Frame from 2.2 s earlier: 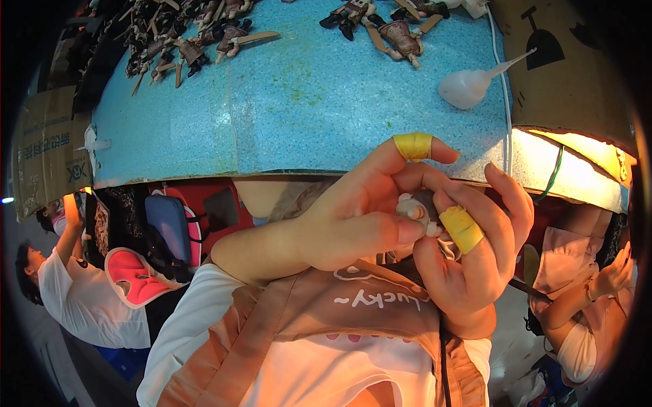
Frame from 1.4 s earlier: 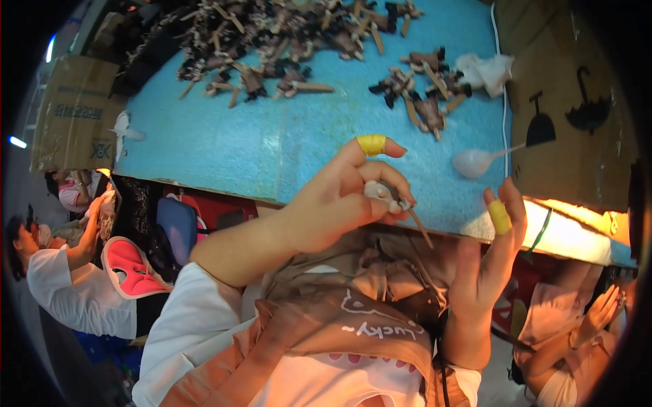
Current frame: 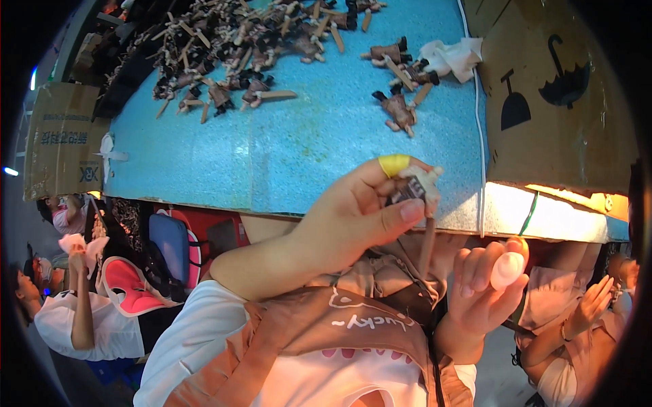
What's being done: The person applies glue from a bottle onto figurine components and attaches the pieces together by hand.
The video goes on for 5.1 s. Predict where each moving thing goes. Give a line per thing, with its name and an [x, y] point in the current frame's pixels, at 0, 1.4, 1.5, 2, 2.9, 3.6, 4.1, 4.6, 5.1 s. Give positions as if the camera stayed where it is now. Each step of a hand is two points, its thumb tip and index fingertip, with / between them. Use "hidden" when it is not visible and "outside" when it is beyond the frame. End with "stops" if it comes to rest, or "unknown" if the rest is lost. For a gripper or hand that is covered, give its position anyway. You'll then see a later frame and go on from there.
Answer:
white glue bottle with long nozzle: [506, 270] [467, 334] [468, 333] [474, 332] [471, 326] [465, 204] [436, 155] stops
brown figurine with sword: [416, 191] [427, 229] [425, 229] [424, 227] [423, 225] [373, 195] [368, 195] [405, 219] [420, 241]
left hand: [421, 212]/[424, 164] [423, 251]/[431, 218] [424, 251]/[430, 217] [417, 252]/[424, 214] [425, 254]/[429, 209] [376, 217]/[370, 172] [368, 216]/[359, 171] [396, 239]/[408, 201] [417, 262]/[427, 230]
right hand: [521, 274]/[510, 234] [475, 366]/[484, 350] [477, 364]/[487, 349] [484, 363]/[490, 347] [471, 360]/[488, 341] [445, 225]/[467, 195] [478, 206]/[504, 198] [572, 168]/[579, 160] [439, 259]/[472, 246]

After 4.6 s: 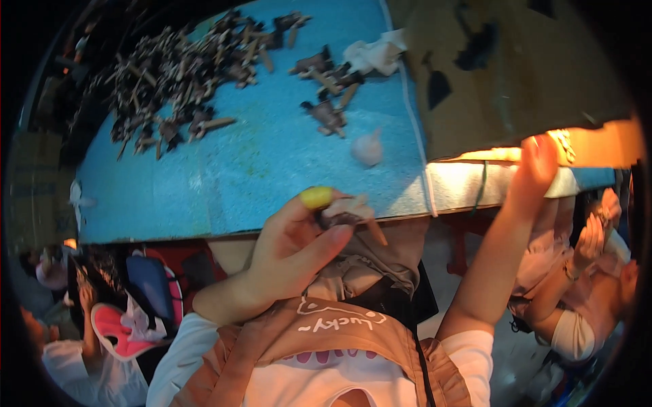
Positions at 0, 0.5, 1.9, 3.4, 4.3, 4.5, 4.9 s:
brown figurine with sword: [346, 214] [371, 232] [375, 245] [370, 230] [380, 245] stops
small beige figurine head: hidden [405, 229] hidden [385, 237] [383, 224] stops
left hand: [344, 235]/[348, 197] [370, 253]/[374, 221] [361, 264]/[376, 229] [368, 244]/[374, 213] [378, 280]/[377, 208] [371, 293]/[377, 214] [366, 297]/[374, 211]
right hand: [523, 133]/[528, 123] [391, 246]/[418, 226] [390, 257]/[396, 241] [384, 253]/[402, 229] [377, 299]/[403, 209] [370, 297]/[397, 214] [384, 286]/[401, 202]

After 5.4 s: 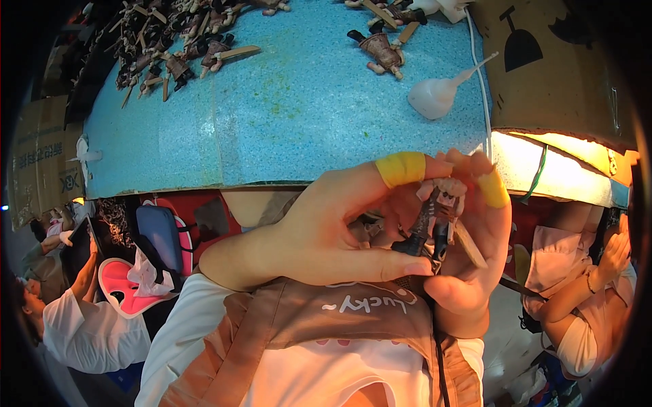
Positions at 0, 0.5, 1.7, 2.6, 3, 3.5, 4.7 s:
white glue bottle with long nozzle: [433, 97] [433, 97] [466, 125] [500, 240] [475, 316] [470, 317] [485, 315]
brown figurine with sword: [436, 217] [417, 216] hidden hidden hidden hidden hidden
brown figurine with sword: [380, 52] [380, 52] [380, 51] [390, 140] [422, 192] [425, 193] [419, 188]
small beige figurine head: [448, 189] [404, 212] hidden hidden hidden hidden hidden
left hand: [409, 276]/[433, 167] [409, 229]/[430, 149] [362, 57]/[397, 22] [375, 145]/[405, 119] [430, 220]/[448, 181] [430, 216]/[449, 181] [423, 208]/[444, 173]
right hand: [446, 275]/[468, 166] [416, 222]/[434, 202] [438, 153]/[448, 132] [512, 255]/[509, 194] [477, 344]/[505, 321] [471, 347]/[491, 331] [490, 351]/[501, 330]

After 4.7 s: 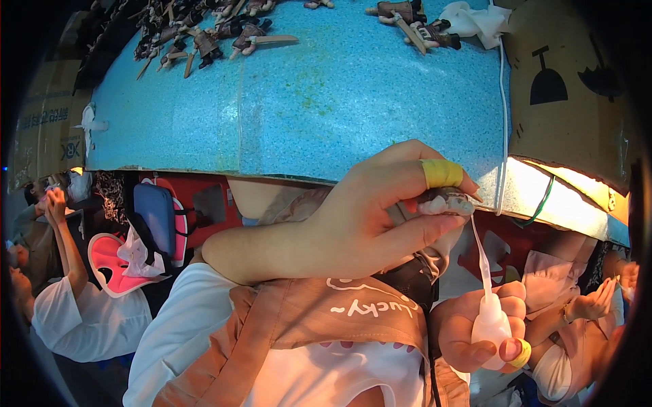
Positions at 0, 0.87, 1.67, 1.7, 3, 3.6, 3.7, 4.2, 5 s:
white glue bottle with long nozzle: [491, 325] [485, 320] [461, 128] [457, 119] [465, 116] stops
brown figurine with sword: [440, 201] [441, 197] [369, 150] [369, 150] [446, 226] [437, 230] [438, 231] [443, 237] [448, 232]
small beige figurine head: hidden hidden hidden hidden [486, 228] [474, 234] [472, 234] [468, 243] hidden
left hand: [442, 221]/[466, 190] [440, 222]/[458, 185] [377, 168]/[379, 125] [377, 167]/[379, 124] [436, 254]/[460, 212] [433, 258]/[456, 215] [435, 256]/[458, 216] [430, 252]/[467, 216] [426, 246]/[461, 213]
right hand: [490, 359]/[501, 341] [479, 349]/[494, 333] [454, 145]/[481, 123] [451, 134]/[478, 112] [471, 239]/[499, 223] [461, 247]/[487, 233] [452, 252]/[477, 239] [447, 264]/[475, 249] [450, 249]/[465, 242]

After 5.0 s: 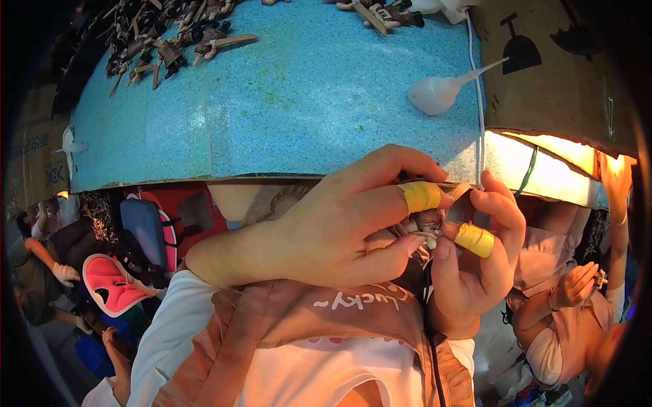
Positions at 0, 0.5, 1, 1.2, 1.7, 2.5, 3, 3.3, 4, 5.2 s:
brown figurine with sword: [428, 221] [428, 238] [426, 238] [425, 238] [414, 222] [431, 226] [417, 239] [421, 237] [425, 228] [423, 233]
small beige figurine head: hidden hidden hidden hidden hidden [443, 206] [432, 221] [435, 216] [437, 204] [432, 211]
left hand: [406, 237]/[439, 201] [405, 249]/[444, 218] [401, 250]/[442, 219] [399, 251]/[442, 221] [395, 230]/[428, 203] [414, 267]/[437, 174] [394, 268]/[437, 185] [404, 269]/[442, 190] [428, 273]/[435, 190] [428, 281]/[436, 198]
right hand: [433, 237]/[447, 229] [449, 234]/[463, 227] [434, 249]/[445, 231] [432, 250]/[446, 231] [419, 235]/[441, 215] [425, 265]/[461, 195] [441, 237]/[448, 208] [439, 228]/[444, 207] [398, 277]/[454, 192] [400, 280]/[448, 203]

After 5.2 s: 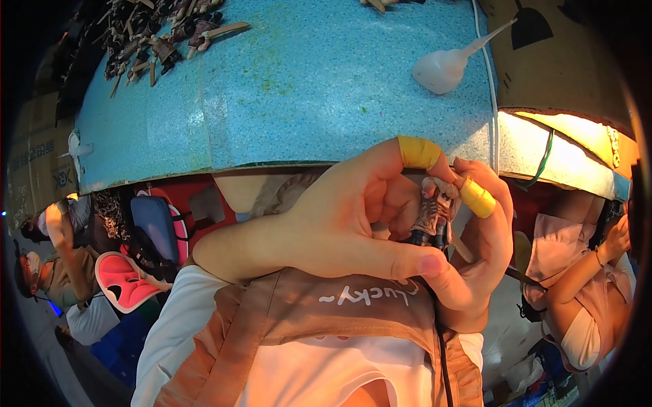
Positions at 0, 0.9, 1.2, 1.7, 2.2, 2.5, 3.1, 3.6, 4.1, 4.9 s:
brown figurine with sword: [433, 214] [437, 227] [432, 232] [413, 214] [437, 218] [420, 207] [412, 207] [433, 180] [439, 201] [423, 202]
small beige figurine head: [442, 188] [449, 199] [452, 205] [427, 214] [458, 193] [442, 182] [432, 183] [450, 162] [442, 213] [414, 216]
left hand: [439, 267]/[446, 174] [433, 291]/[454, 174] [408, 280]/[432, 119] [410, 243]/[437, 136] [411, 259]/[432, 153] [419, 247]/[413, 174] [403, 239]/[413, 180] [405, 185]/[412, 143] [426, 239]/[431, 120] [424, 234]/[436, 127]
right hand: [409, 267]/[460, 181] [408, 278]/[461, 183] [402, 257]/[459, 189] [411, 217]/[436, 215] [400, 262]/[468, 183] [394, 260]/[455, 173] [388, 248]/[442, 176] [396, 311]/[467, 148] [435, 214]/[463, 184] [428, 222]/[438, 197]

